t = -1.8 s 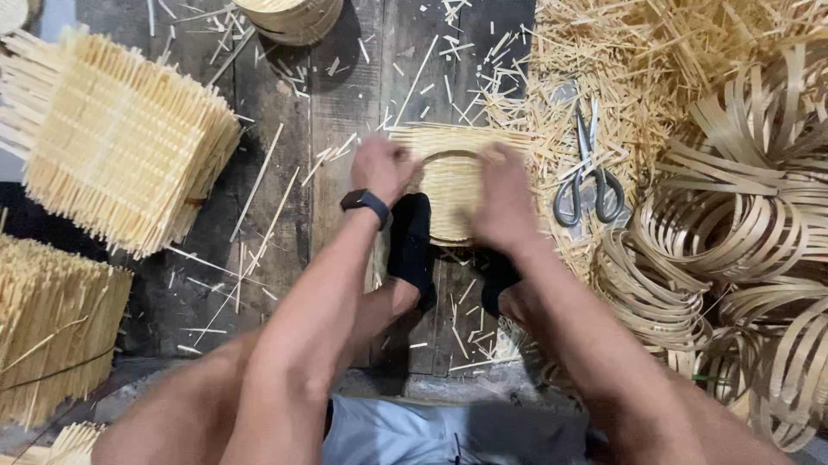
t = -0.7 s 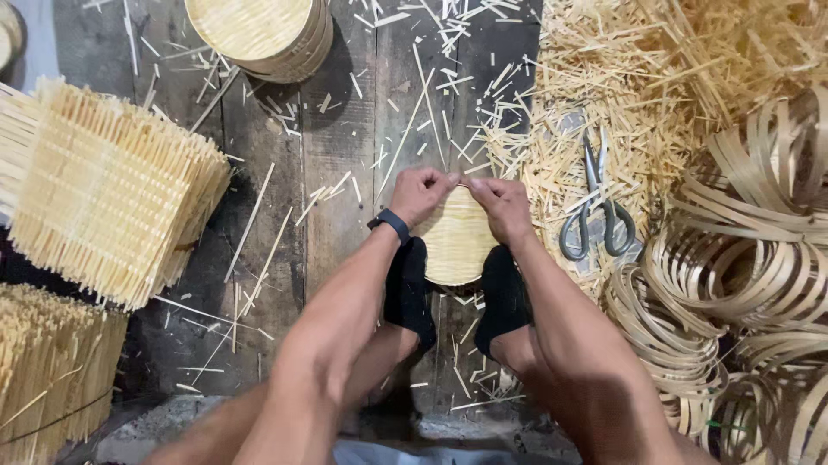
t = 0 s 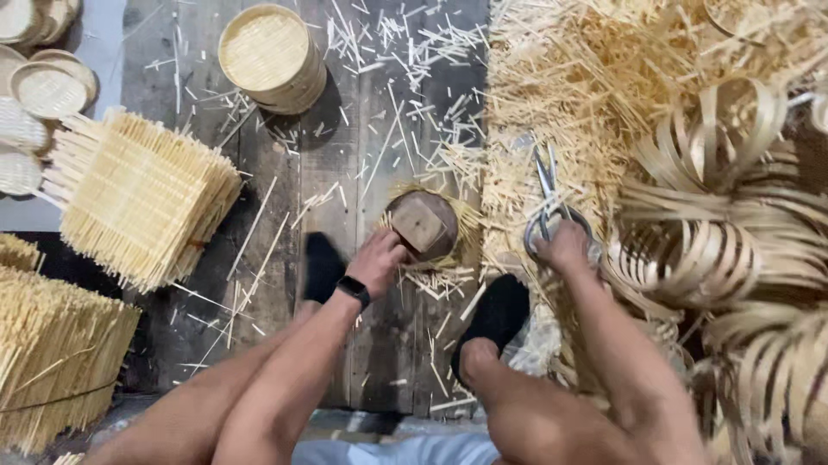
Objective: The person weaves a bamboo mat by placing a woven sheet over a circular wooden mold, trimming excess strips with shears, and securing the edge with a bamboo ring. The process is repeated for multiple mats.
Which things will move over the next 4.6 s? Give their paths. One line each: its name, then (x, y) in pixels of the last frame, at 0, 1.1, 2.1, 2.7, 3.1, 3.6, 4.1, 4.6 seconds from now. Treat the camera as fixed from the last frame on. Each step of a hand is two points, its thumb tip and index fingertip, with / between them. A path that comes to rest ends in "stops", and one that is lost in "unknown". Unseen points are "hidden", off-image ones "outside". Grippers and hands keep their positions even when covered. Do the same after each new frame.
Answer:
metal shears: (551, 207) (493, 223) (498, 215) (506, 218) (505, 218) (505, 218) (494, 215) (503, 220)
round wooden mold with block handle: (422, 225) (433, 219) (444, 228) stops
left hand: (402, 261)/(408, 247) (452, 235)/(419, 190) (438, 249)/(460, 202) (450, 253)/(451, 204) (461, 253)/(427, 195) (449, 245)/(429, 199) (452, 253)/(458, 201) (449, 259)/(463, 219)
right hand: (537, 243)/(563, 226) (505, 245)/(525, 240) (512, 235)/(530, 223) (510, 235)/(528, 225) (512, 236)/(529, 229) (512, 238)/(532, 223) (515, 237)/(531, 225) (516, 234)/(531, 230)

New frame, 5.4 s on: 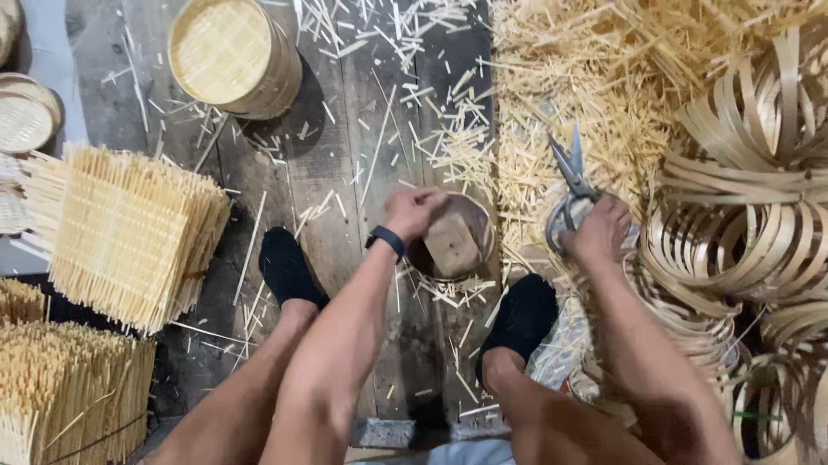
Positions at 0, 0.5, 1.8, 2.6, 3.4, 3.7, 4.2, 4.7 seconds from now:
round wooden mold with block handle: (450, 239) (455, 251) (435, 245) (520, 247) (518, 267) (508, 258) (465, 234) (497, 223)
woven bamboo sheet: hidden hidden hidden (413, 229) (237, 48) (243, 52) (236, 36) (236, 36)
thin bamboo ring: (450, 236) (453, 246) (432, 245) (411, 230) (237, 48) (243, 52) (236, 36) (236, 36)
woven bamboo sheet: (122, 236) (122, 236) (122, 236) (122, 236) (122, 236) (122, 236) (122, 236) (107, 205)
left hand: (441, 199)/(438, 197) (456, 208)/(453, 203) (410, 261)/(409, 249) (393, 213)/(366, 200) (265, 110)/(263, 85) (269, 108)/(272, 100) (173, 261)/(107, 230) (158, 260)/(141, 264)
right hand: (556, 229)/(596, 199) (487, 232)/(492, 231) (476, 259)/(468, 263) (544, 259)/(527, 236) (540, 273)/(522, 262) (533, 268)/(512, 257) (494, 222)/(477, 225) (502, 226)/(509, 214)

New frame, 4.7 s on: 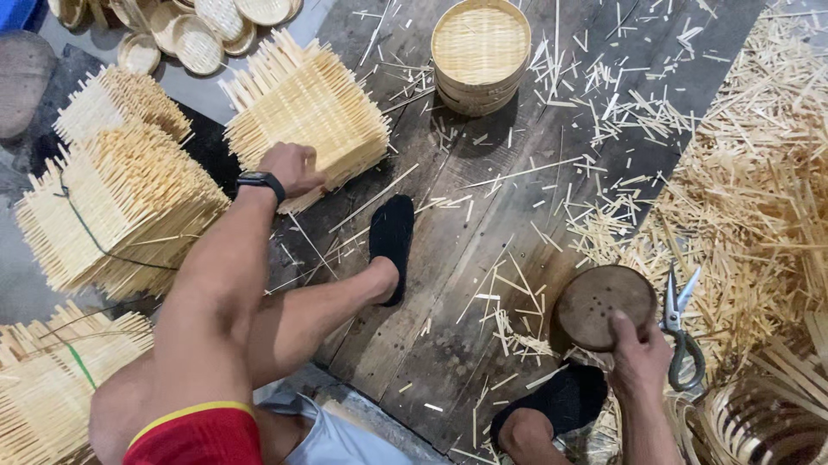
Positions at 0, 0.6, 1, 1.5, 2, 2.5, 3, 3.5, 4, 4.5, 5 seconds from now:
round wooden mold with block handle: (605, 310) (568, 298) (566, 298) (562, 290) hidden hidden hidden hidden hidden hidden hidden
woven bamboo sheet: (305, 114) (317, 128) (318, 134) (359, 74) (574, 294) (560, 284) stops
left hand: (318, 176)/(303, 171) (347, 210)/(307, 162) (287, 176)/(283, 178) (272, 85)/(258, 89) (522, 275)/(513, 250) (511, 265)/(502, 242) (497, 253)/(462, 214) (473, 241)/(448, 210) (463, 233)/(444, 205) stops
right hand: (615, 315)/(619, 308) (588, 310)/(579, 308) (582, 319)/(572, 319) (612, 316)/(601, 315) (600, 324)/(608, 314) (591, 316)/(598, 315) outside outside outside outside outside

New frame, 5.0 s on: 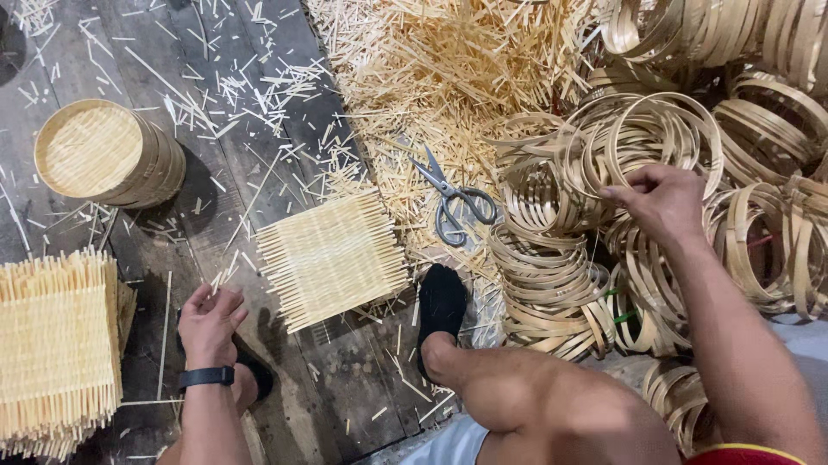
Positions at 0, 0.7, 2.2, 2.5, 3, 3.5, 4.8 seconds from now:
thin bamboo ring: (665, 147) (682, 111) (373, 315) (350, 288) (334, 271) (334, 256) (349, 266)
left hand: (231, 291)/(208, 287) (213, 289)/(189, 289) (283, 230)/(329, 269) (276, 229)/(321, 250) (274, 232)/(273, 254) (284, 253)/(281, 255) (306, 276)/(300, 275)
right hand: (605, 191)/(623, 190) (683, 149)/(675, 155) (324, 272)/(315, 267) (315, 238)/(323, 211) (362, 203)/(382, 228) (375, 230)/(378, 225) (380, 242)/(382, 235)

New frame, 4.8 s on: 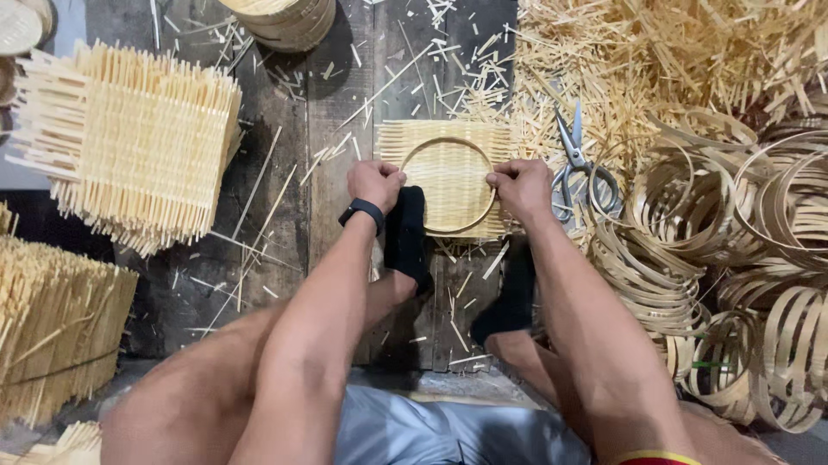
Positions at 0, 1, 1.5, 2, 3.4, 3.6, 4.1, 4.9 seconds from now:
metal shears: (578, 165) (578, 165) (578, 165) (578, 165) (566, 202) (524, 196) (522, 185) (515, 185)
woven bamboo sheet: (445, 178) (465, 133) (460, 131) (466, 165) (496, 138) (495, 135) (498, 131) (505, 134)
loose curled bamboo strip: hidden hidden hidden hidden (645, 141) (645, 141) (623, 141) (624, 142)
left hand: (401, 175)/(394, 171) (450, 136)/(451, 132) (449, 136)/(442, 141) (445, 144)/(437, 145) (460, 201)/(457, 139) (463, 206)/(443, 139) (472, 200)/(465, 144) (477, 204)/(443, 150)
right hand: (492, 174)/(497, 168) (427, 218)/(432, 180) (464, 137)/(461, 138) (563, 110)/(542, 106) (551, 216)/(556, 225) (520, 213)/(540, 199) (523, 202)/(549, 192) (523, 206)/(544, 184)

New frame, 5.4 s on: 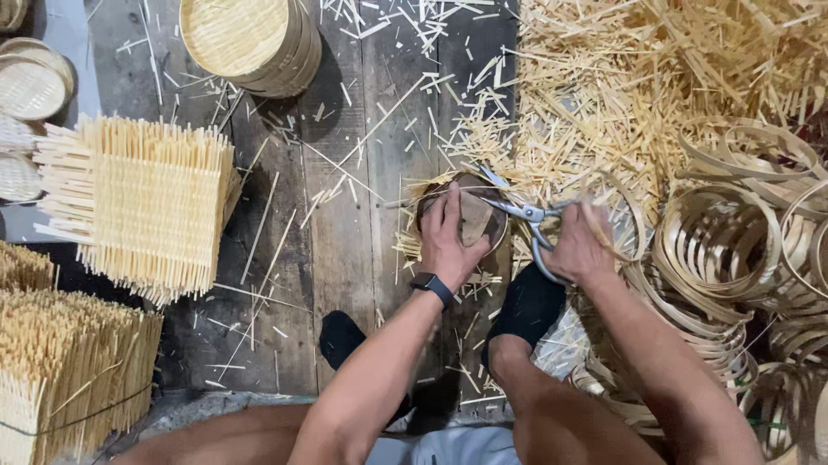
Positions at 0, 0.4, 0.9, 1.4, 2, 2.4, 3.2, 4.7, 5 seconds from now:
metal shears: (532, 216) (538, 209) (525, 205) (539, 211) (541, 209) (532, 208) (566, 191) stops
round wooden mold with block handle: (463, 217) (466, 218) (464, 221) (457, 217) (457, 215) (462, 218) (458, 222) (469, 241) (462, 226)
thin bamboo ring: hidden hidden hidden hidden (457, 216) (463, 220) (458, 222) (469, 241) (462, 226)
loose curled bamboo strip: (613, 216) (607, 217) (600, 218) (618, 190) hidden hidden hidden (631, 213) (631, 213)
left hand: (483, 238)/(452, 180) (483, 244)/(460, 181) (467, 259)/(487, 194) (478, 253)/(472, 198) (487, 234)/(454, 179) (479, 246)/(480, 191) (478, 259)/(485, 208) (429, 225)/(422, 222) (438, 251)/(444, 249)
right hand: (541, 243)/(566, 221) (538, 232)/(566, 210) (552, 234)/(568, 214) (545, 229)/(567, 227) (546, 230)/(572, 215) (544, 230)/(569, 210) (567, 215)/(590, 217) (507, 245)/(512, 248) (496, 247)/(496, 255)

